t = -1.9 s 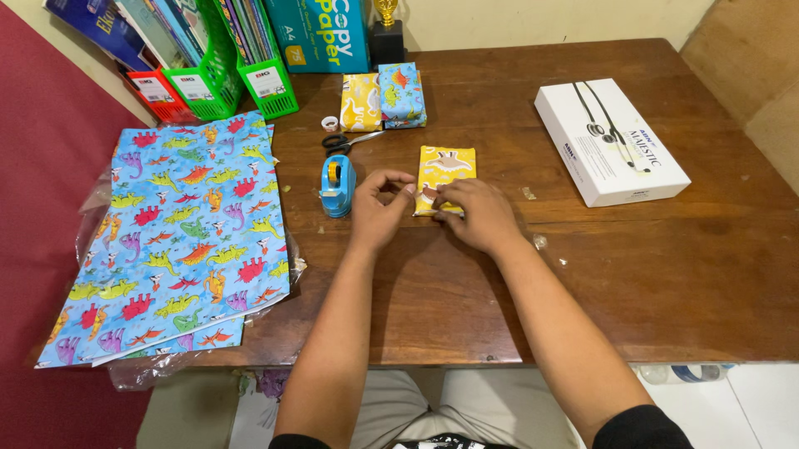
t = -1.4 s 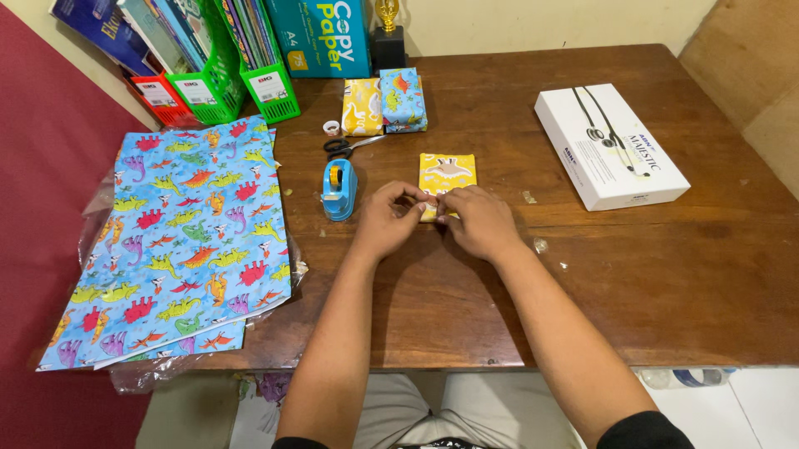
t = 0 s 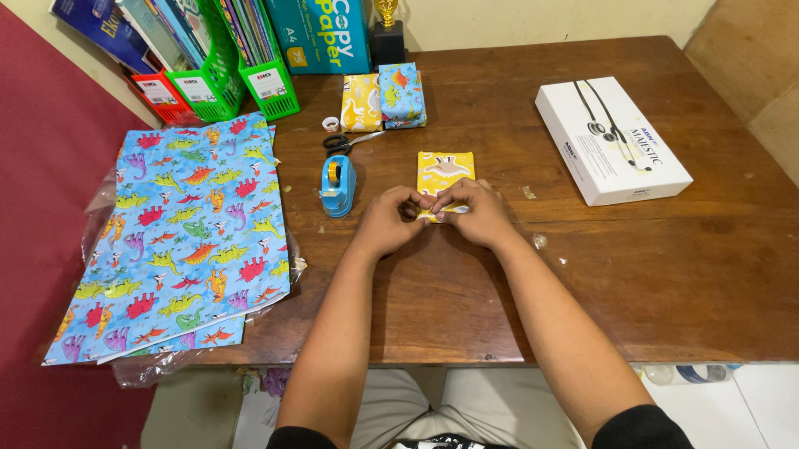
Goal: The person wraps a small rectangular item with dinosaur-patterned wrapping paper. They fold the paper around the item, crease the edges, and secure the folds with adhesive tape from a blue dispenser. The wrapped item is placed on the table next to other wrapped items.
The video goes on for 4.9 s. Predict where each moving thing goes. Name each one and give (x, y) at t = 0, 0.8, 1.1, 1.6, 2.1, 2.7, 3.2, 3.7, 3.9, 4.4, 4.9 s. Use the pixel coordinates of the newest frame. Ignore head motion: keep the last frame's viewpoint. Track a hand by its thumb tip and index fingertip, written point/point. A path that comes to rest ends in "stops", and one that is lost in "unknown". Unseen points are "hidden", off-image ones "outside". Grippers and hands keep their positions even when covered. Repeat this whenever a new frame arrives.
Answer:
small package in yellow dinosaur wrapping paper: (446, 186) (444, 187) (444, 186) (445, 187) (445, 184) (450, 173) (448, 173) (443, 171) (437, 169) stops
left hand: (428, 221)/(424, 207) (428, 201)/(423, 202) (429, 201)/(422, 200) (428, 199)/(409, 186) (418, 194)/(412, 186) (421, 201)/(417, 191) (426, 200)/(419, 186) (399, 181)/(392, 171) (347, 170)/(342, 168) (320, 180)/(311, 188) (313, 188)/(309, 198)
right hand: (438, 217)/(437, 210) (439, 217)/(440, 198) (438, 219)/(443, 198) (438, 219)/(444, 200) (440, 215)/(443, 198) (447, 203)/(446, 183) (447, 194)/(448, 180) (436, 206)/(437, 189) (413, 210)/(416, 195) (330, 206)/(324, 165) (325, 199)/(316, 173)

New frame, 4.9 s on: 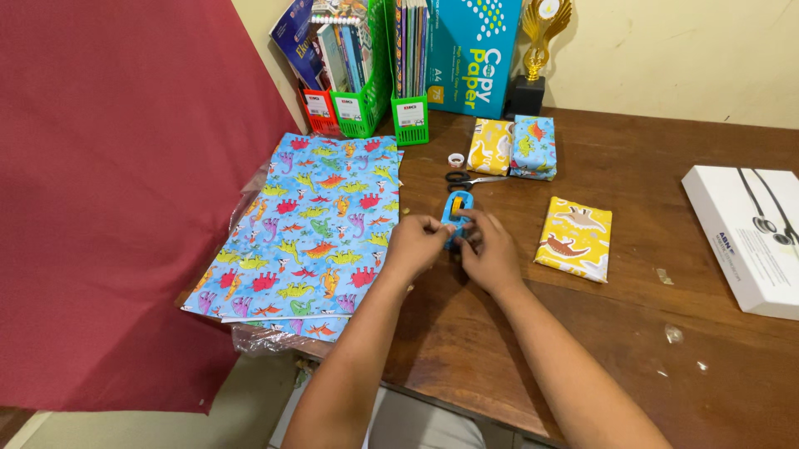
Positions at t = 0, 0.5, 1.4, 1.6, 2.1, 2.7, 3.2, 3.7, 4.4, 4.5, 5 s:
small package in yellow dinosaur wrapping paper: (574, 238) (574, 238) (603, 248) (605, 246) (606, 246) (608, 247) (604, 247) (606, 248) (597, 256) stops
left hand: (452, 226)/(444, 234) (449, 247)/(445, 255) (567, 260)/(565, 258) (601, 268)/(599, 269) (596, 276)/(594, 269) (590, 269)/(586, 257) (582, 269)/(577, 270) (577, 267)/(576, 264) (579, 280)/(578, 274) stops
right hand: (461, 240)/(461, 214) (451, 240)/(450, 219) (605, 245)/(585, 242) (619, 263)/(606, 257) (612, 260)/(613, 257) (595, 274)/(598, 265) (595, 280)/(604, 241) (600, 292)/(602, 277) (598, 297)/(605, 284) (600, 297)/(601, 290) (596, 295)/(597, 283)

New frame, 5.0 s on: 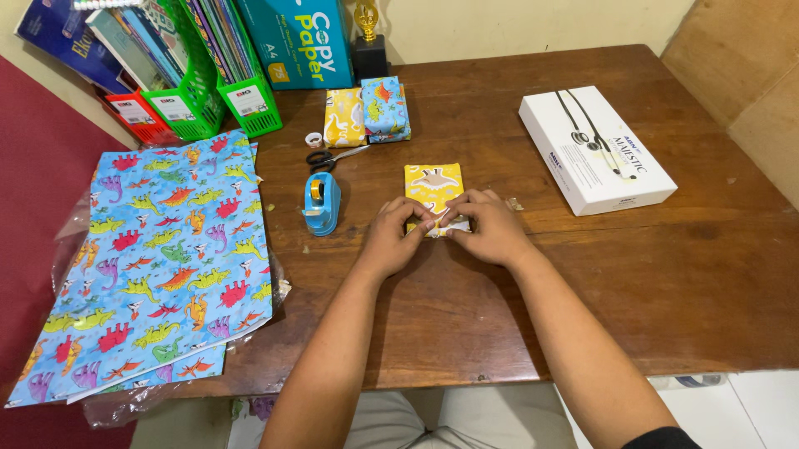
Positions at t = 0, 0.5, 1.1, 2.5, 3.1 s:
left hand: (430, 225)/(426, 220) (429, 223)/(426, 219) (432, 220)/(428, 220) (420, 208)/(413, 197) (426, 214)/(417, 204)

